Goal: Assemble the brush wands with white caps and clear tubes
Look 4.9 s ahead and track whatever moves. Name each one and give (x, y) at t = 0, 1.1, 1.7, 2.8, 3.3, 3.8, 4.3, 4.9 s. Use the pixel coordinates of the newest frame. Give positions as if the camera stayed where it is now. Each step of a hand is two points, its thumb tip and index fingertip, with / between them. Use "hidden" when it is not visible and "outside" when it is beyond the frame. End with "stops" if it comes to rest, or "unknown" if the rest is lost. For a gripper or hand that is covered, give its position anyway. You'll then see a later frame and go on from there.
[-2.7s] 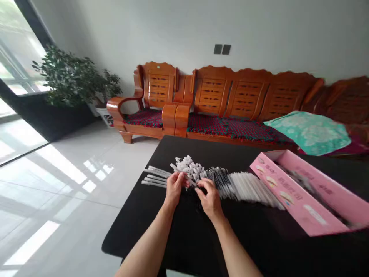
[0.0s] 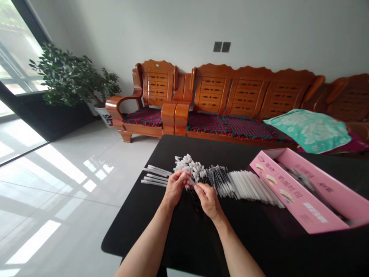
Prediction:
clear tube with wand: (193, 182) (221, 176) (254, 184) hidden hidden hidden hidden hidden
clear tube with wand: (153, 183) (153, 183) (153, 183) hidden hidden hidden (156, 180) (179, 178)
left hand: (187, 173)/(191, 174) (186, 173)/(188, 171) (186, 175)/(182, 175) (161, 171)/(163, 167) (155, 171)/(149, 166) (166, 175)/(169, 175) (165, 185)/(170, 182) (190, 181)/(193, 181)
right hand: (196, 186)/(192, 190) (222, 179)/(222, 176) (250, 182)/(252, 176) (223, 180)/(221, 176) (223, 180)/(221, 176) (223, 181)/(221, 176) (223, 181)/(221, 177) (201, 184)/(196, 180)

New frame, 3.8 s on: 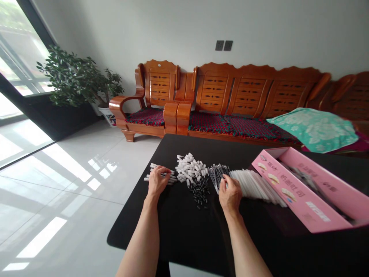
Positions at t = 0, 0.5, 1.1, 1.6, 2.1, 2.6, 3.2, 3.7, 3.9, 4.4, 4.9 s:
clear tube with wand: hidden (158, 178) (180, 176) (187, 173) stops
left hand: (168, 173)/(171, 174) (167, 183)/(172, 180) (192, 179)/(194, 179) (188, 171)/(190, 176) (186, 171)/(188, 173) stops
right hand: (224, 180)/(223, 175) (224, 179)/(222, 176) (202, 182)/(197, 179) (203, 182)/(199, 180) (200, 184)/(195, 184) stops

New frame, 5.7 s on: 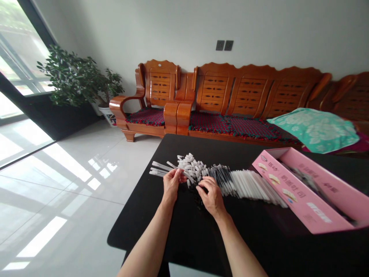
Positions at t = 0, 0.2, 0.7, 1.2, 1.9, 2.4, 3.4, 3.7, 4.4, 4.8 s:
clear tube with wand: (180, 172) (176, 170) (165, 168) (180, 171) (191, 179) (192, 181) (239, 176) (246, 182) hidden hidden
left hand: (182, 169)/(184, 172) (179, 168)/(181, 170) (167, 166)/(169, 167) (183, 170)/(186, 169) (188, 173)/(191, 172) (186, 171)/(188, 173) (188, 172)/(185, 169) (187, 173)/(183, 173) (168, 169)/(169, 168) (170, 177)/(173, 177)
right hand: (199, 186)/(197, 188) (198, 186)/(199, 187) (208, 182)/(206, 184) (226, 179)/(228, 178) (199, 185)/(194, 187) (196, 185)/(195, 191) (238, 178)/(236, 178) (240, 181)/(237, 179) (230, 179)/(229, 177) (228, 179)/(228, 177)

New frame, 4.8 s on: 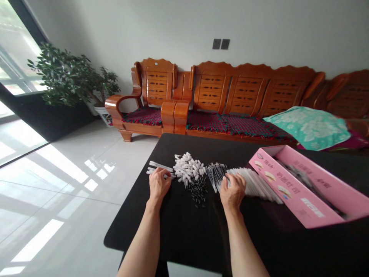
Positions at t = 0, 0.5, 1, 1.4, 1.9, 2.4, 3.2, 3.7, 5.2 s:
clear tube with wand: (157, 174) (162, 178) (175, 180) (180, 173) stops
left hand: (168, 176)/(171, 176) (174, 180)/(175, 180) (185, 180)/(184, 180) (183, 171)/(183, 173) (182, 170)/(184, 171) stops
right hand: (226, 177)/(225, 174) (219, 177)/(217, 174) (198, 182)/(194, 179) (204, 180)/(199, 178) (198, 182)/(193, 180) (194, 184)/(191, 186) (195, 183)/(192, 186) (193, 184)/(194, 182) (195, 184)/(193, 186)

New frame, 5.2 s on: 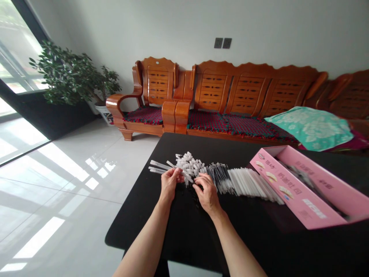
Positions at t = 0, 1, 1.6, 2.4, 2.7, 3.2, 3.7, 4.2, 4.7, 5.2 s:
clear tube with wand: (180, 172) (181, 171) (163, 166) (183, 173) (189, 177) (205, 180) (191, 179) (210, 173) (242, 179) hidden
left hand: (181, 168)/(182, 172) (182, 169)/(184, 171) (160, 164)/(162, 165) (184, 170)/(186, 173) (188, 173)/(190, 174) (183, 170)/(184, 166) (187, 173)/(190, 173) (179, 168)/(181, 168) (182, 170)/(179, 169) (176, 169)/(174, 163)
right hand: (195, 184)/(194, 186) (198, 183)/(194, 186) (213, 180)/(211, 183) (206, 180)/(204, 177) (197, 181)/(193, 182) (208, 180)/(206, 181) (196, 183)/(193, 189) (212, 177)/(211, 176) (238, 177)/(236, 178) (233, 177)/(233, 176)

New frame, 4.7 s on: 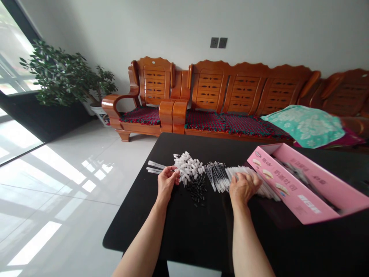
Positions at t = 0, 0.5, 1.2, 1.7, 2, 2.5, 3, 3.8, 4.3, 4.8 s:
clear tube with wand: (154, 172) (154, 172) (158, 174) (174, 177) (178, 176) (179, 171) stops
left hand: (180, 170)/(177, 169) (174, 169)/(172, 163) (172, 178)/(173, 176) (188, 178)/(189, 178) (187, 174)/(187, 172) (182, 169)/(184, 171) stops
right hand: (235, 176)/(234, 176) (231, 176)/(231, 174) (223, 176)/(221, 174) (198, 181)/(194, 177) (201, 180)/(196, 178) (197, 181)/(194, 180) (194, 182)/(192, 185) (194, 182)/(194, 184) (195, 182)/(193, 185) (193, 183)/(194, 180)

